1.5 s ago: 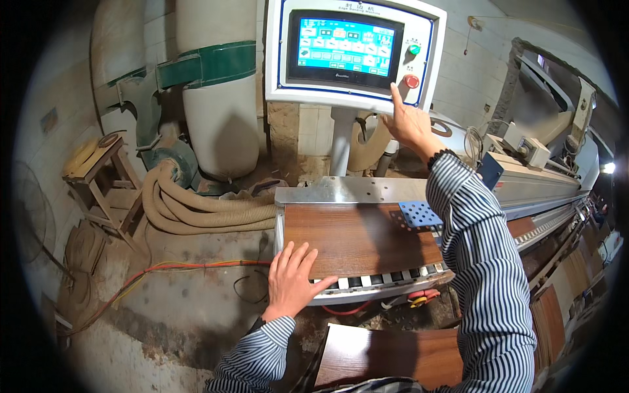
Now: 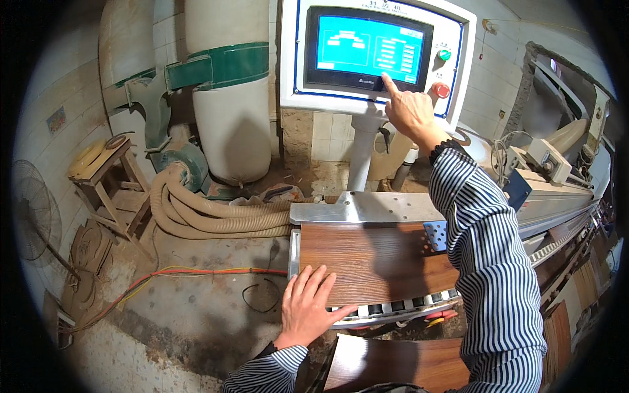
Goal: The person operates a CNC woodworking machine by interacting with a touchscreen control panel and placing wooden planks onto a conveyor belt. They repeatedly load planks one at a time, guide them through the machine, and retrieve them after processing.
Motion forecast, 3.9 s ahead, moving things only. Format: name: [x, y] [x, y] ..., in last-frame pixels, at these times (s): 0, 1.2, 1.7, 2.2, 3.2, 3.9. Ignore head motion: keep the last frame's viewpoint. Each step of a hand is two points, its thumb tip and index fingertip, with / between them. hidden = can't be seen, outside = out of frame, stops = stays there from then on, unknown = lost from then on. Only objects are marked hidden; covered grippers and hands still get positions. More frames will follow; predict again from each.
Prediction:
right hand: [395, 103]/[388, 73] [368, 89]/[360, 55] [366, 86]/[360, 54] [364, 86]/[358, 54] [369, 86]/[362, 56] [369, 82]/[360, 53]

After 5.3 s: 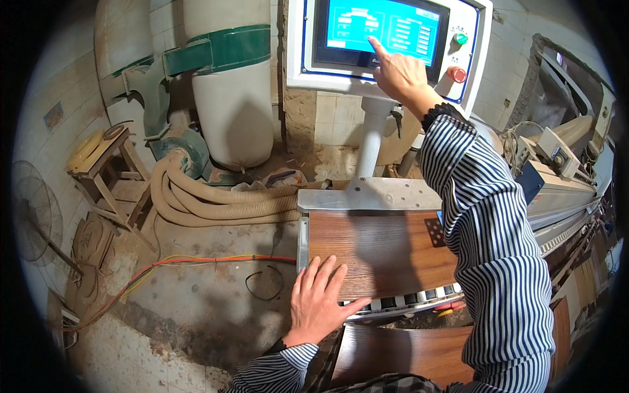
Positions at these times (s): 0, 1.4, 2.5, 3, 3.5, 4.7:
brown wood-grain plank: hidden [380, 251] [512, 333] [499, 293] hidden hidden
brown wood-grain plank: [408, 356] [408, 356] [400, 371] [427, 374] [438, 342] [400, 247]
brown wood-grain plank: hidden hidden hidden [341, 377] [341, 377] [402, 369]
right hand: [381, 66]/[373, 35] [394, 82]/[385, 50] [470, 390]/[468, 388] [496, 387]/[492, 375] [507, 368]/[502, 356] [464, 388]/[469, 382]

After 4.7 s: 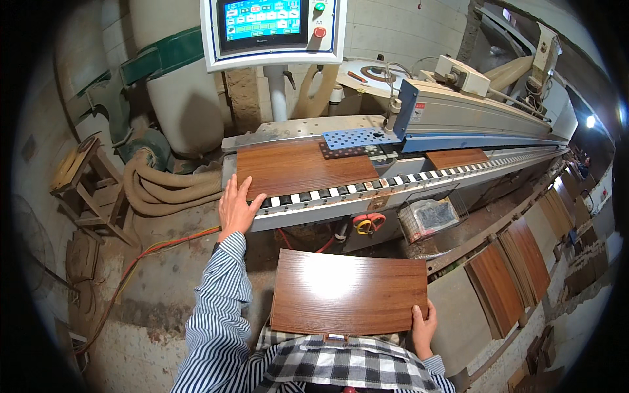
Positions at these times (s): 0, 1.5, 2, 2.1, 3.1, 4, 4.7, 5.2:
brown wood-grain plank: [305, 167] [312, 167] [318, 166] [321, 165] [384, 164] [531, 155] stops
brown wood-grain plank: [351, 293] [352, 297] [357, 295] [360, 292] [381, 259] [299, 179] [308, 166] [310, 166]
brown wood-grain plank: hidden [306, 255] [306, 255] [306, 255] [306, 255] [306, 255] [351, 290] [352, 290]
left hand: [262, 196]/[247, 178] [252, 198]/[242, 180] [254, 198]/[243, 178] [255, 197]/[244, 178] [319, 181]/[310, 163] [254, 207]/[244, 190] [267, 194]/[249, 176] [267, 195]/[247, 176]
right hand: [417, 307]/[423, 301] [424, 304]/[423, 297] [434, 303]/[430, 289] [437, 303]/[432, 289] [454, 297]/[447, 281] [402, 235]/[398, 222] [421, 301]/[424, 308] [427, 299]/[420, 297]

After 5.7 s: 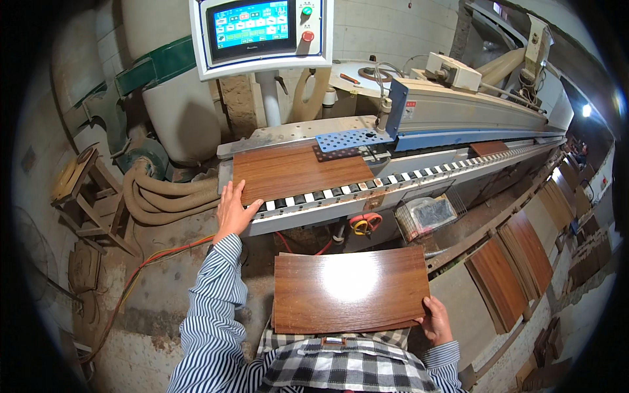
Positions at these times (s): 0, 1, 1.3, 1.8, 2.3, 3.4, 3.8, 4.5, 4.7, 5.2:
brown wood-grain plank: [303, 170] [307, 172] [307, 171] [323, 169] [361, 165] [532, 144] stops
brown wood-grain plank: [352, 290] [351, 292] [352, 291] [350, 293] [353, 291] [298, 186] [303, 170] stops
left hand: [259, 202]/[240, 181] [253, 202]/[238, 181] [254, 202]/[238, 181] [276, 197]/[259, 176] [327, 186]/[310, 166] [259, 217]/[250, 201] [267, 199]/[255, 185] [272, 198]/[252, 179] [266, 200]/[246, 180] [253, 203]/[238, 182]
right hand: [427, 299]/[419, 296] [425, 299]/[419, 296] [425, 299]/[418, 296] [425, 300]/[418, 296] [426, 303]/[420, 294] [404, 229]/[396, 220] [416, 311]/[426, 299] [431, 298]/[425, 298] [428, 298]/[422, 297] [423, 300]/[418, 299]

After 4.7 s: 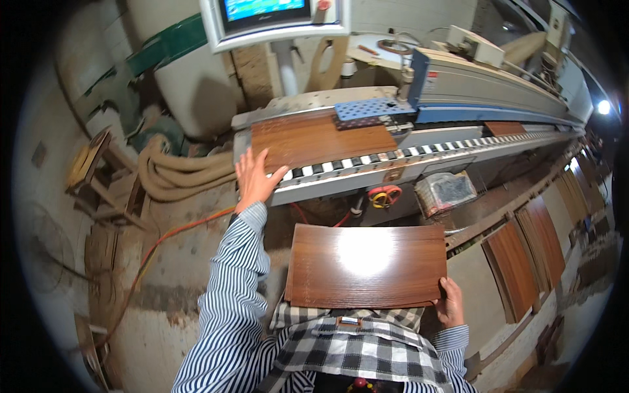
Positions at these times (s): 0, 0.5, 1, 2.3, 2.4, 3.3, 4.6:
brown wood-grain plank: [322, 139] [397, 130] [412, 129] [409, 131] [563, 127] stops
brown wood-grain plank: [369, 266] [368, 267] [369, 267] [373, 267] [382, 266] [326, 153] hidden
brown wood-grain plank: hidden hidden hidden hidden [295, 260] [295, 260] [365, 267]
left hand: [285, 169]/[264, 150] [271, 172]/[256, 152] [266, 172]/[256, 153] [335, 157]/[327, 141] [315, 160]/[310, 144] [276, 188]/[265, 172] unknown
right hand: [444, 279]/[439, 277] [440, 281]/[434, 279] [440, 281]/[434, 278] [449, 286]/[441, 273] [457, 284]/[449, 271] [437, 219]/[430, 207] [438, 277]/[432, 276]

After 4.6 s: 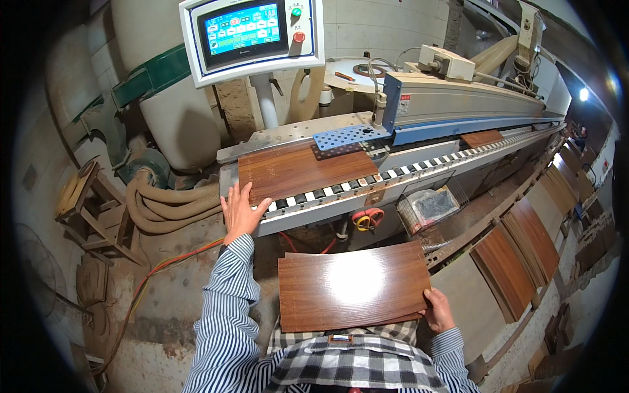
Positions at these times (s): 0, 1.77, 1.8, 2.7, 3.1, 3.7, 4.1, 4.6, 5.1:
brown wood-grain plank: hidden [329, 167] [332, 166] [452, 145] stops
brown wood-grain plank: [355, 288] [354, 289] [353, 289] [361, 238] [309, 191] [305, 171] [304, 170] [306, 167] [303, 172]
brown wood-grain plank: hidden hidden hidden [349, 296] [349, 296] [354, 289] [355, 287] [348, 285] [356, 284]
right hand: [428, 288]/[421, 289] [425, 293]/[419, 290] [425, 293]/[419, 290] [445, 268]/[435, 257] [405, 210]/[389, 207] [421, 304]/[430, 295] [423, 295]/[428, 300] [436, 289]/[432, 289] [432, 290]/[427, 289]

